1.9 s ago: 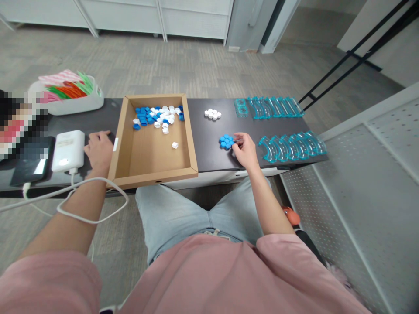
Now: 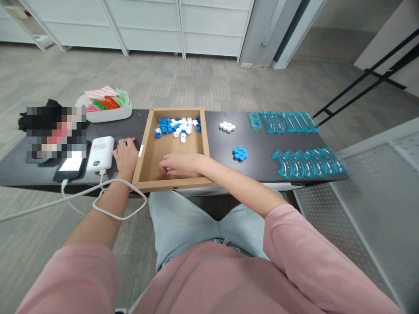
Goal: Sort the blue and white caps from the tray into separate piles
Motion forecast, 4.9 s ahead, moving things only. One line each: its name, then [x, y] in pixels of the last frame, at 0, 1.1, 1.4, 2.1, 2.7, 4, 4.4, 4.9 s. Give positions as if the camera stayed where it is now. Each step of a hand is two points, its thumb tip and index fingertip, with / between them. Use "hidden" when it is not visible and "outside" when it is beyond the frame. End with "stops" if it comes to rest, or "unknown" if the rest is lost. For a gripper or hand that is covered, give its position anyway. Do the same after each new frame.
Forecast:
white cap: [166, 170] [228, 129] hidden hidden hidden hidden hidden hidden
white cap: [183, 140] [183, 140] [183, 140] [230, 130] [237, 131] hidden hidden hidden
white cap: hidden hidden hidden hidden hidden hidden [189, 131] [204, 124]
right hand: [167, 172]/[167, 175] [226, 130]/[224, 129] [189, 136]/[185, 135] [227, 131]/[229, 131] [228, 137]/[234, 124] [216, 126]/[215, 120] [190, 133]/[188, 133] [201, 129]/[199, 124]

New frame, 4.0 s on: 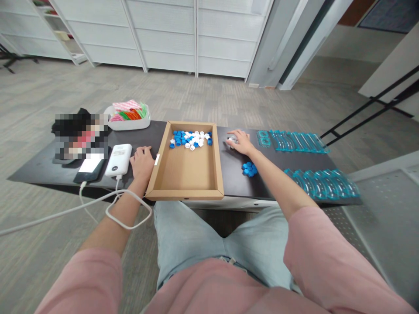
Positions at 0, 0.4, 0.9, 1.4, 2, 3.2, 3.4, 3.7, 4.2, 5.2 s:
white cap: hidden [200, 143] [216, 138] [246, 146] hidden hidden hidden hidden hidden hidden
white cap: hidden hidden [187, 150] [187, 150] [187, 150] [249, 140] [245, 141] stops
right hand: [226, 140]/[225, 135] [201, 145]/[199, 145] [213, 143]/[211, 138] [245, 149]/[244, 148] [236, 141]/[234, 134] [245, 142]/[249, 140] [243, 146]/[245, 140] [246, 147]/[245, 139] [244, 146]/[241, 141] [244, 143]/[243, 141]

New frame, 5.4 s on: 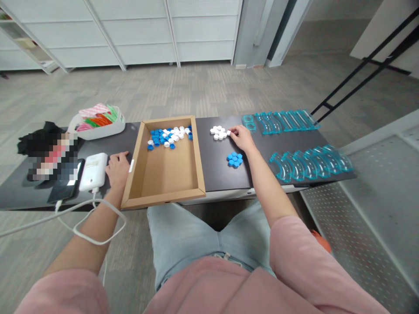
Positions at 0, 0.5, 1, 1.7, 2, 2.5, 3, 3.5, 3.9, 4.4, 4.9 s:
white cap: hidden hidden hidden hidden hidden hidden hidden [180, 138] [236, 131] [230, 133] hidden
left hand: [127, 159]/[126, 154] [126, 159]/[125, 154] [127, 158]/[126, 154] [127, 158]/[127, 154] [128, 159]/[127, 154] [131, 159]/[129, 153] [131, 158]/[130, 152] [135, 158]/[132, 151] [131, 158]/[129, 154] [129, 159]/[128, 154] [133, 158]/[129, 153]
right hand: [229, 133]/[227, 131] [227, 136]/[225, 132] [228, 134]/[227, 131] [226, 137]/[227, 130] [214, 143]/[216, 125] [211, 137]/[210, 129] [181, 134]/[179, 134] [181, 142]/[176, 141] [230, 131]/[235, 130] [229, 137]/[229, 130] [208, 134]/[204, 130]

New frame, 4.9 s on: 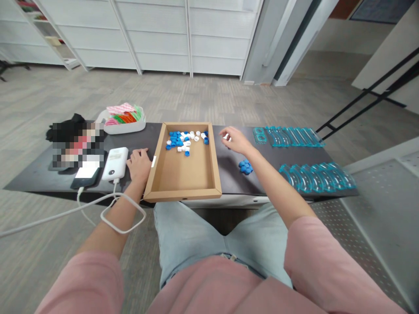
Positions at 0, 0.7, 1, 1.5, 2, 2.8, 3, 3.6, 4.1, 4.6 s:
white cap: [187, 149] [187, 151] [229, 142] [241, 147] hidden hidden hidden hidden hidden hidden
blue cap: [187, 154] [187, 154] [187, 154] [187, 154] [187, 154] [209, 168] [251, 164] [257, 167] stops
right hand: [222, 140]/[218, 136] [186, 155]/[183, 152] [225, 143]/[229, 141] [238, 150]/[241, 143] [225, 146]/[225, 142] [208, 172]/[200, 169] [247, 165]/[246, 163] [256, 168]/[261, 168] [210, 166]/[210, 156] [179, 157]/[176, 156]

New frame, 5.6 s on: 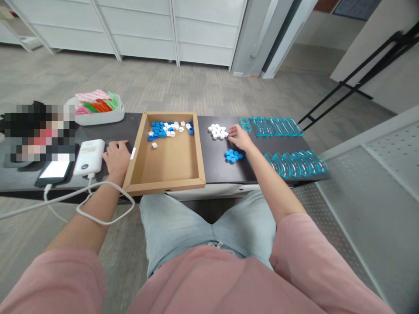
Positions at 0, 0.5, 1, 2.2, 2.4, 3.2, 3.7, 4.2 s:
white cap: [181, 129] [181, 129] [179, 130] [223, 137] [223, 136] hidden hidden hidden
white cap: hidden hidden hidden hidden hidden [173, 134] [170, 134] [196, 130]
right hand: [229, 139]/[230, 131] [184, 127]/[181, 127] [180, 133]/[175, 130] [222, 142]/[224, 129] [218, 141]/[222, 127] [208, 134]/[209, 119] [169, 134]/[173, 135] [196, 134]/[193, 129]

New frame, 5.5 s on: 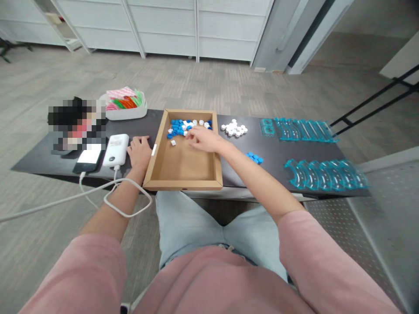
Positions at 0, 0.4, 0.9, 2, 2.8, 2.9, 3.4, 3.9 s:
white cap: [174, 142] [173, 149] [246, 138] hidden hidden hidden hidden hidden
blue cap: hidden hidden hidden hidden [201, 139] [223, 139] [267, 168] [260, 169]
right hand: [190, 142]/[186, 139] [174, 151]/[170, 151] [245, 143]/[244, 136] [187, 134]/[184, 130] [200, 142]/[195, 138] [222, 144]/[219, 139] [262, 169]/[266, 165] [259, 173]/[258, 162]

